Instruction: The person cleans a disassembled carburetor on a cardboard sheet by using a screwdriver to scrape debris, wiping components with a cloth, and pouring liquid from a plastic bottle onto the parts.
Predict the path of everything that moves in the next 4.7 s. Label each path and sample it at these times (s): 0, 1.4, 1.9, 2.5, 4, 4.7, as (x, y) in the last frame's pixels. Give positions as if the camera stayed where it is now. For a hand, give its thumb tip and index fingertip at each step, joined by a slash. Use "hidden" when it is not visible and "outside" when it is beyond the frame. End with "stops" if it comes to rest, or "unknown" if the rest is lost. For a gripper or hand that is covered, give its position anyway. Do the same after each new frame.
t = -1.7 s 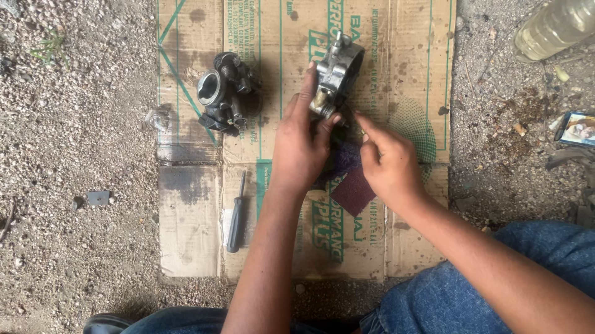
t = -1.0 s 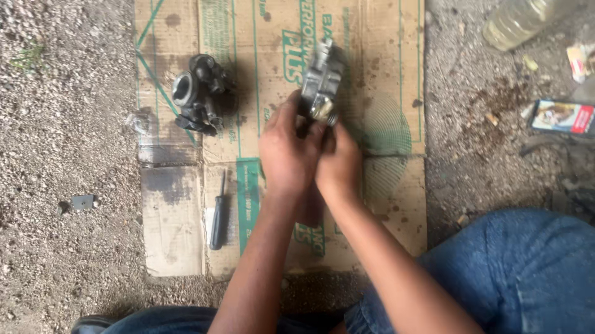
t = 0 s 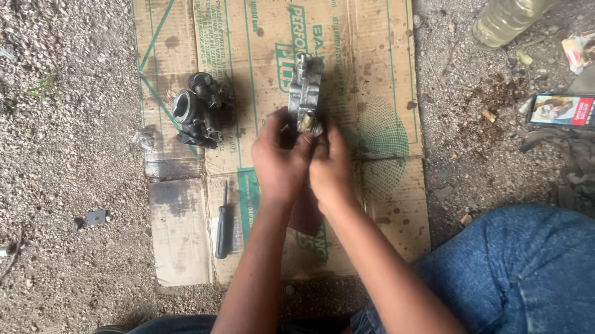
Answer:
round silver metal carburetor housing: (305, 93) (302, 95) (301, 100) (284, 101) stops
small yellow screwdriver: hidden (317, 138) hidden hidden (369, 105) (438, 43)
green and purple cloth: (301, 169) (301, 169) hidden hidden (317, 124) (320, 186)
left hand: (309, 135)/(292, 115) (303, 134)/(285, 108) (306, 136)/(284, 116) (305, 135)/(285, 122) (298, 128)/(303, 115) (303, 158)/(275, 161)
right hand: (318, 138)/(321, 113) (320, 144)/(315, 135) (307, 135)/(307, 131) (310, 134)/(318, 130) (360, 114)/(351, 93) (436, 58)/(437, 32)

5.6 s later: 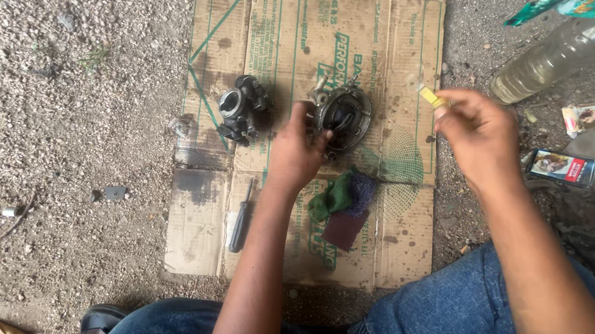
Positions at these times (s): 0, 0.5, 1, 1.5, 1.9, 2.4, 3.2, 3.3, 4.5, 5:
round silver metal carburetor housing: (341, 118) (349, 116) (363, 115) (343, 112) (345, 111) (353, 110) (367, 114) (369, 115) (343, 111) (350, 110)
small yellow screwdriver: (434, 99) (397, 143) (376, 141) (379, 134) (377, 135) (377, 139) (380, 136) (382, 137) (381, 139) (369, 138)
left hand: (328, 132)/(310, 108) (341, 137)/(326, 108) (354, 143)/(346, 108) (334, 126)/(319, 108) (332, 125)/(316, 105) (342, 133)/(328, 102) (350, 136)/(346, 105) (351, 136)/(348, 105) (327, 125)/(314, 92) (348, 130)/(333, 98)
right hand: (435, 114)/(435, 96) (393, 149)/(385, 138) (377, 154)/(376, 142) (377, 141)/(371, 129) (377, 144)/(374, 135) (380, 145)/(377, 136) (383, 141)/(383, 140) (385, 145)/(384, 141) (374, 145)/(383, 142) (372, 143)/(375, 145)

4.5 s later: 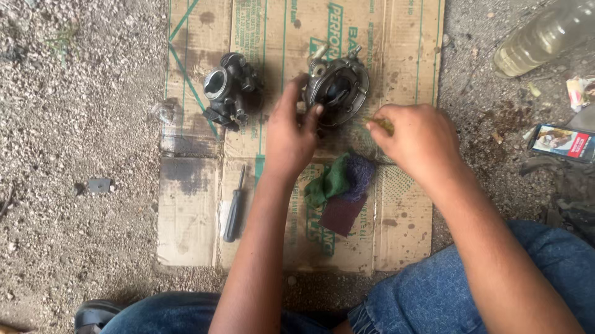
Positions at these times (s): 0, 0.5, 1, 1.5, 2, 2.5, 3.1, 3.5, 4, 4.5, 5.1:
round silver metal carburetor housing: (337, 92) (343, 90) (340, 92) (340, 88) (347, 90) (338, 84) (325, 86) (319, 88) (319, 88) (318, 88) (333, 92)
small yellow screwdriver: (377, 122) (365, 121) (363, 122) (383, 114) (376, 115) (371, 111) (387, 110) (430, 114) (445, 114) (414, 109) (387, 112)
green and purple cloth: (340, 179) (340, 179) (340, 179) (340, 179) (340, 179) (340, 179) (340, 179) (373, 186) (355, 176) (336, 174) (336, 174)
maroon sandpaper piece: (342, 212) (342, 212) (342, 212) (342, 212) (342, 212) (342, 212) (342, 212) (358, 227) (367, 221) stops
left hand: (320, 107)/(305, 72) (342, 112)/(325, 78) (331, 110)/(314, 82) (324, 109)/(308, 76) (321, 113)/(320, 74) (313, 101)/(304, 65) (306, 98)/(291, 93) (358, 183)/(362, 178) (359, 176)/(354, 166) (301, 104)/(284, 94) (312, 117)/(296, 95)
right hand: (371, 128)/(380, 125) (368, 126)/(372, 128) (364, 126)/(368, 123) (376, 117)/(386, 114) (373, 120)/(384, 122) (374, 111)/(384, 117) (391, 113)/(400, 119) (438, 124)/(442, 124) (457, 120)/(458, 120) (414, 115)/(418, 110) (385, 123)/(380, 109)

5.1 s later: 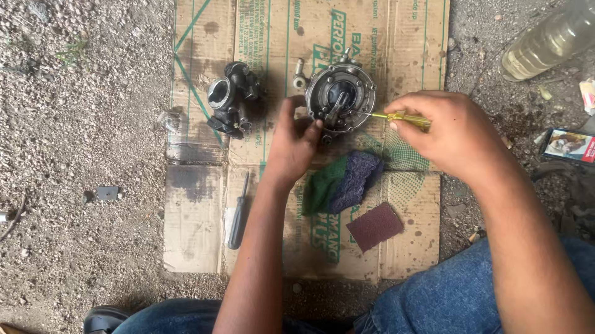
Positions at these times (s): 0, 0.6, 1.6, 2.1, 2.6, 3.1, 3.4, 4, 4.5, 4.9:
small yellow screwdriver: (394, 117) (386, 118) (371, 116) (367, 107) (368, 113) (369, 113) (371, 115) (374, 109) (372, 107) (373, 113)
left hand: (319, 122)/(303, 100) (320, 124)/(307, 104) (327, 128)/(305, 108) stops
right hand: (393, 129)/(388, 114) (382, 123)/(378, 113) (374, 119)/(370, 110) (370, 114)/(364, 104) (374, 114)/(368, 106) (374, 115)/(368, 109) (378, 118)/(372, 110) (378, 116)/(374, 109) (379, 114)/(374, 107) (379, 120)/(375, 114)

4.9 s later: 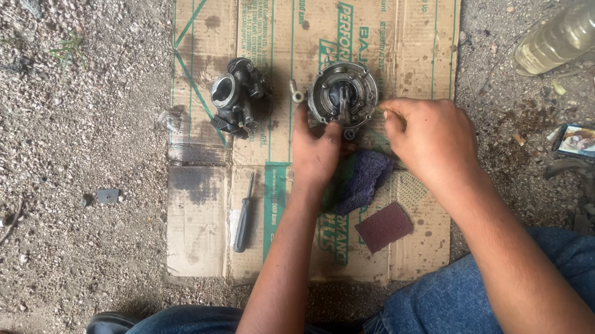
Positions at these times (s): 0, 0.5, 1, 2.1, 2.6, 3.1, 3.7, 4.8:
round silver metal carburetor housing: (344, 95) (346, 95) (346, 94) (349, 94) (348, 95) (348, 96) (353, 98) (356, 102)
small yellow screwdriver: (382, 109) (384, 106) (385, 106) (385, 110) (387, 108) (387, 108) (393, 103) (392, 121)
right hand: (388, 117)/(383, 111) (390, 113)/(383, 107) (391, 113)/(384, 103) (396, 116)/(388, 111) (395, 114)/(389, 107) (396, 119)/(391, 110) (401, 110)/(395, 106) (394, 118)/(389, 116)

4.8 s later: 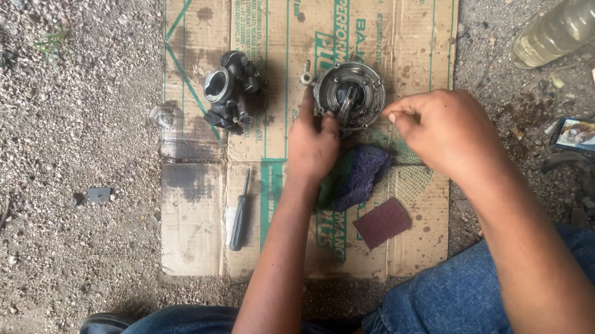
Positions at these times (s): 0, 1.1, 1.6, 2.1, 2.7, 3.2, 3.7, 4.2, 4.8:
round silver metal carburetor housing: (351, 96) (361, 92) (362, 90) (361, 91) (360, 93) (360, 91) (358, 91) (353, 88) (336, 93)
small yellow screwdriver: (387, 114) (395, 107) (399, 104) (398, 109) (397, 109) (396, 109) (395, 109) (395, 107) (379, 119)
left hand: (328, 116)/(305, 86) (343, 113)/(319, 71) (342, 115)/(317, 70) (343, 114)/(319, 71) (341, 115)/(317, 73) (341, 113)/(317, 75) (339, 114)/(315, 74) (331, 103)/(310, 74) (313, 100)/(283, 76)
right hand: (389, 112)/(384, 109) (403, 108)/(397, 106) (405, 106)/(400, 106) (405, 107)/(403, 104) (400, 109)/(397, 107) (404, 106)/(400, 103) (402, 106)/(398, 103) (403, 115)/(395, 112) (381, 116)/(401, 111)

